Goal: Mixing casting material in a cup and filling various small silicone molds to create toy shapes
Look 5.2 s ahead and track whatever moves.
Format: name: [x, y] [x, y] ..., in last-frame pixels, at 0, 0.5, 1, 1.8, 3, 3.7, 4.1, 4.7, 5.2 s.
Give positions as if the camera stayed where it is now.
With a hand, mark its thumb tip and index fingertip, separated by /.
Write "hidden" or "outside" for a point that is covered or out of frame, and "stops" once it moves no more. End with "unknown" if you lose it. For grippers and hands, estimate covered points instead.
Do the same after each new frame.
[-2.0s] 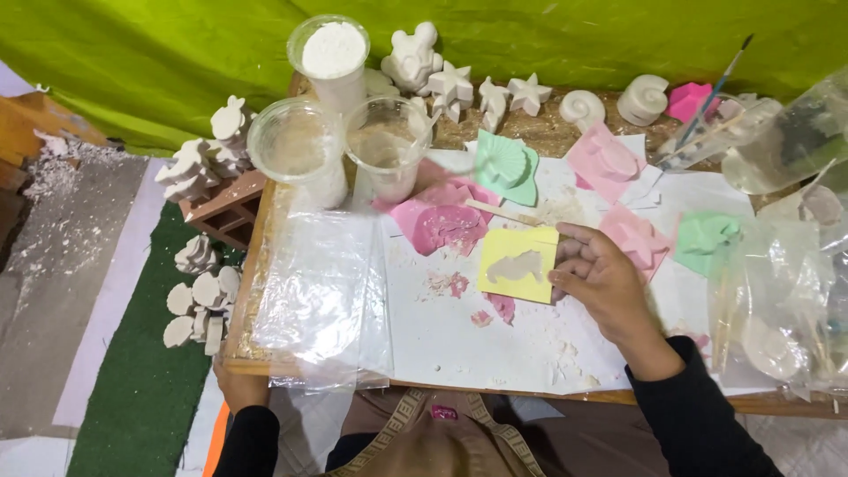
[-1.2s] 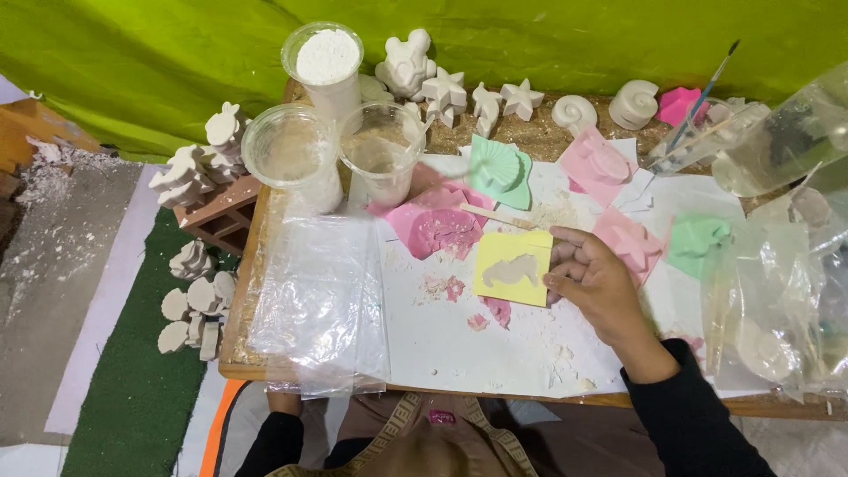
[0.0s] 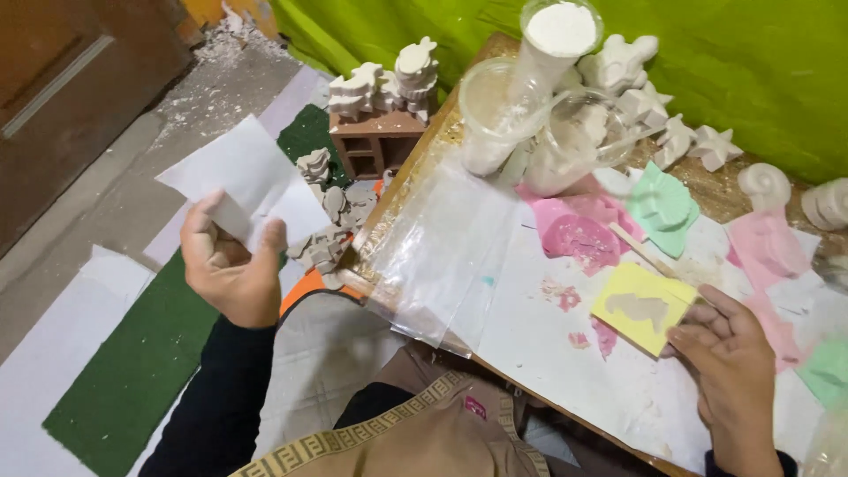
small white paper sheet: [246, 183] [638, 274] [731, 294] [740, 350] [784, 312] [742, 367] [717, 400] [679, 433] [795, 277]
left hand: [272, 220]/[218, 196] [602, 299]/[633, 246] [684, 307]/[743, 265] [601, 298]/[608, 278] [597, 315]/[621, 277] stops
right hand: [670, 333]/[702, 289] [681, 341]/[708, 300] [741, 318]/[781, 268] [818, 346]/[830, 342] outside/[846, 314] [819, 338]/[815, 323] [825, 413]/[768, 371] [792, 459]/[728, 411] [822, 359]/[801, 311]

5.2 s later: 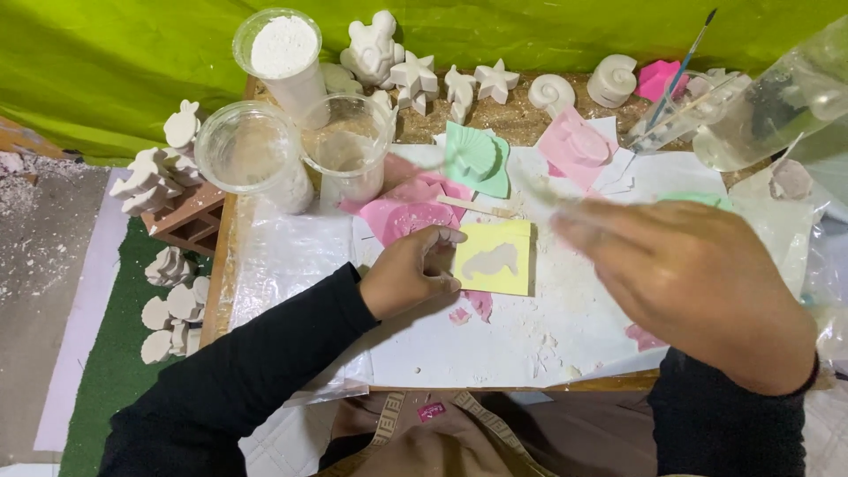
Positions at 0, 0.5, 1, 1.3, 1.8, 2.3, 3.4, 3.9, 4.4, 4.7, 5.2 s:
small white paper sheet: [546, 196] [548, 202] [501, 325] [501, 311] [505, 344] [559, 194] [562, 206] [548, 342] [586, 180] [584, 186] [548, 250]
right hand: [595, 257]/[562, 225] [608, 237]/[576, 204] [592, 304]/[539, 280] [598, 285]/[538, 271] [581, 344]/[516, 336] [610, 254]/[572, 222] [612, 206]/[586, 195] [612, 310]/[578, 300] [618, 244]/[601, 219] [618, 240]/[595, 232] [613, 237]/[615, 228]

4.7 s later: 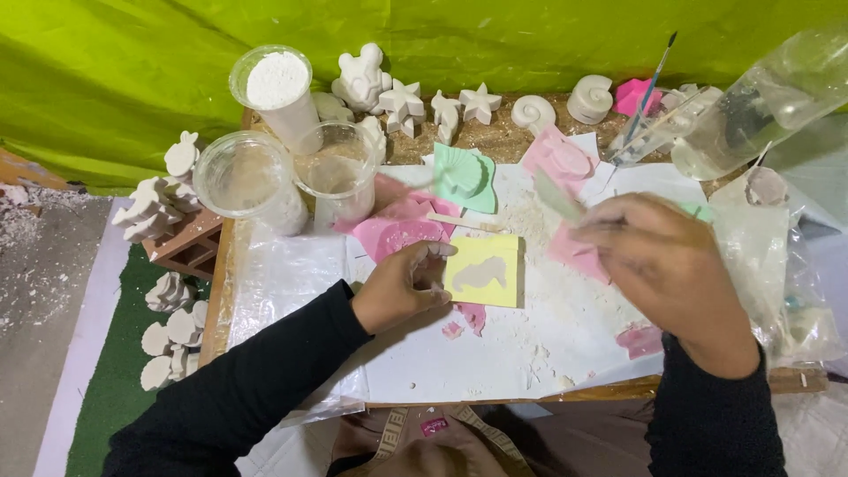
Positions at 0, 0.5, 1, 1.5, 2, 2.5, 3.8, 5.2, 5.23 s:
small white paper sheet: [559, 199] [528, 260] [514, 332] [566, 183] [536, 226] [532, 316] [511, 335] [552, 191] [573, 157]
right hand: [594, 249]/[572, 241] [587, 245]/[588, 237] [591, 326]/[561, 314] [605, 228]/[590, 223] [608, 207]/[574, 210] [588, 268]/[549, 277] [569, 301]/[538, 298] [577, 213]/[577, 196] [567, 233]/[562, 216]

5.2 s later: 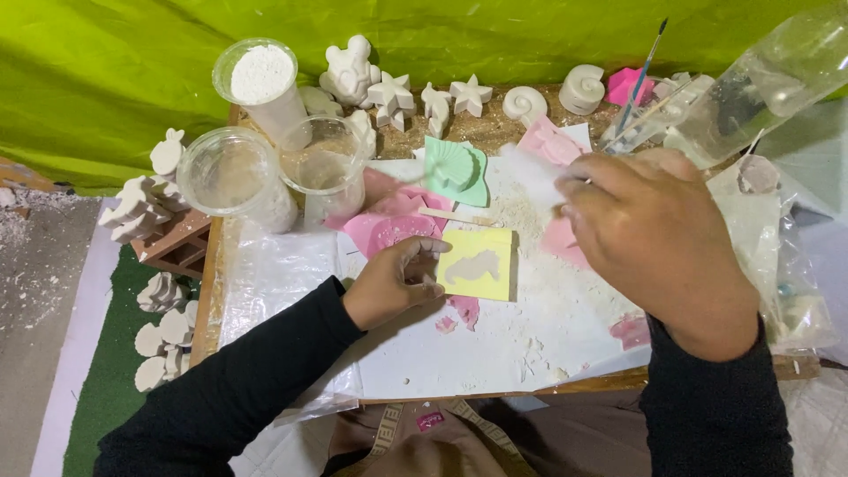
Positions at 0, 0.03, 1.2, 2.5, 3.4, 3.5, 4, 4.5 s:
small white paper sheet: [541, 183] [561, 148] [486, 317] [499, 258] [532, 324] [559, 201] [501, 328] [550, 150]
right hand: [566, 205]/[565, 188] [556, 226]/[551, 209] [535, 301]/[509, 283] [556, 241]/[526, 242] [561, 268]/[525, 274] [609, 195]/[571, 184] [570, 254]/[526, 283] [565, 188]/[563, 197]

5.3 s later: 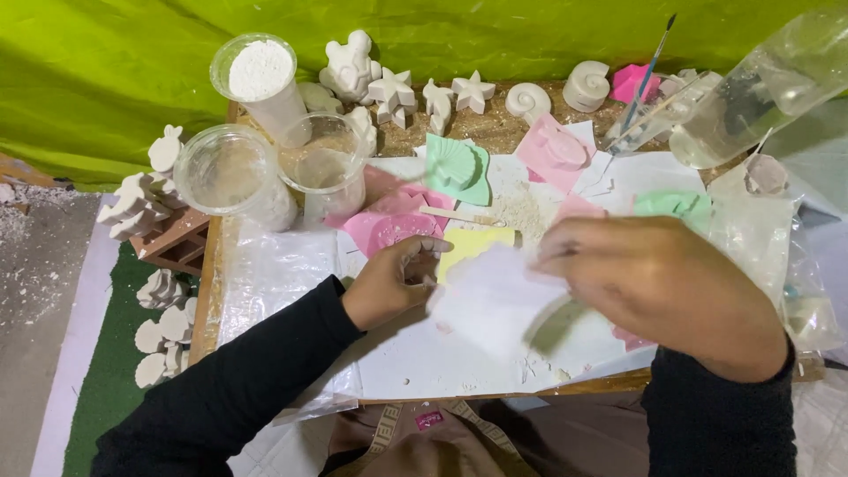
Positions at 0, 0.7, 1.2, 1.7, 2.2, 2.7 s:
small white paper sheet: [493, 302] [531, 195] [489, 356] [532, 209] [501, 261] [485, 288]
right hand: [568, 275]/[579, 294] [579, 226]/[555, 208] [558, 313]/[508, 313] [568, 243]/[543, 228] [571, 265]/[532, 260] [572, 283]/[515, 289]

